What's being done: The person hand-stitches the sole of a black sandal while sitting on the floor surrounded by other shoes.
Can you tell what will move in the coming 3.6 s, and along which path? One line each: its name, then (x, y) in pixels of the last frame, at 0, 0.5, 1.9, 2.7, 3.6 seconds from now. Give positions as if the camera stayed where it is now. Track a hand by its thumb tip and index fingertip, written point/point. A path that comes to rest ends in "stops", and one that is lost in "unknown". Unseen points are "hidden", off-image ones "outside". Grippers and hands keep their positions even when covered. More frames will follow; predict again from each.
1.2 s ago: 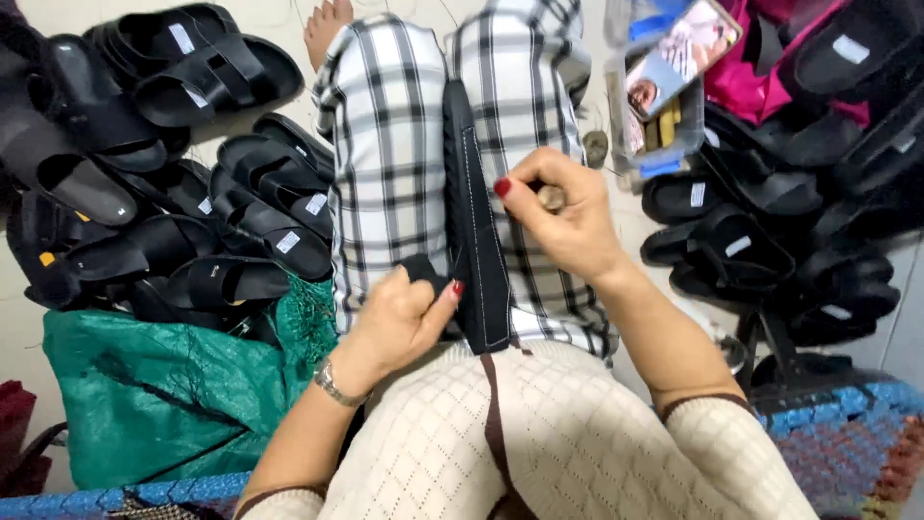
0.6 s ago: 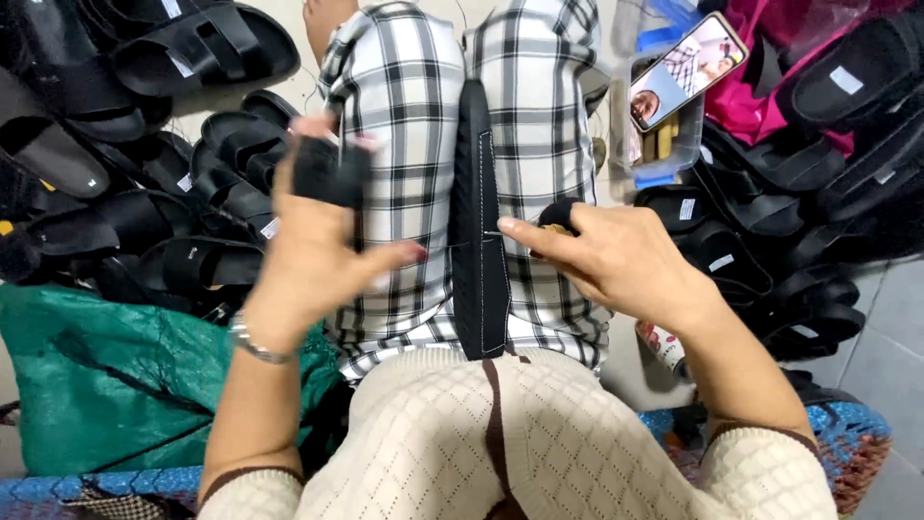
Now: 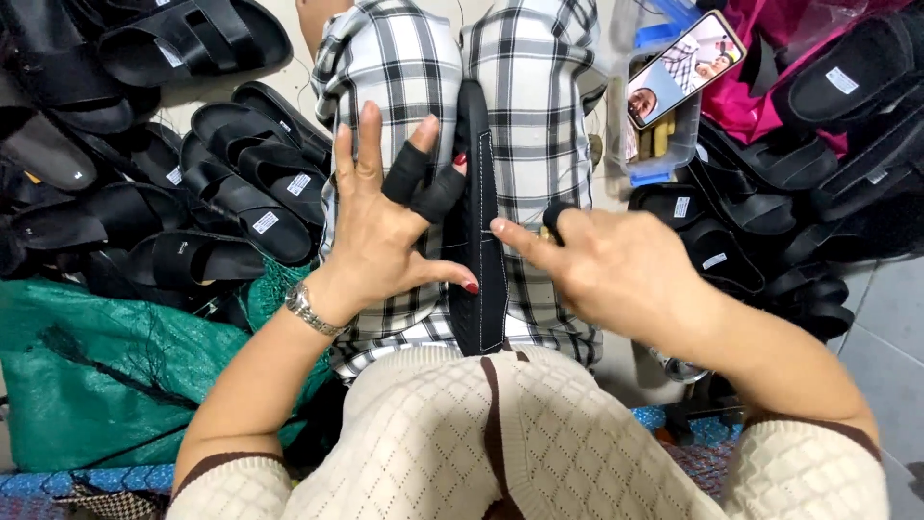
black sandal with white stitching: (478, 224) (484, 222) (456, 221) stops
left hand: (481, 282)/(471, 164) (490, 282)/(475, 164) (419, 301)/(420, 294) (424, 241)/(417, 236) (409, 238)/(404, 233)
right hand: (562, 255)/(503, 222) (536, 249)/(499, 209) (570, 223)/(571, 199) (642, 124)/(720, 112) (624, 141)/(698, 126)

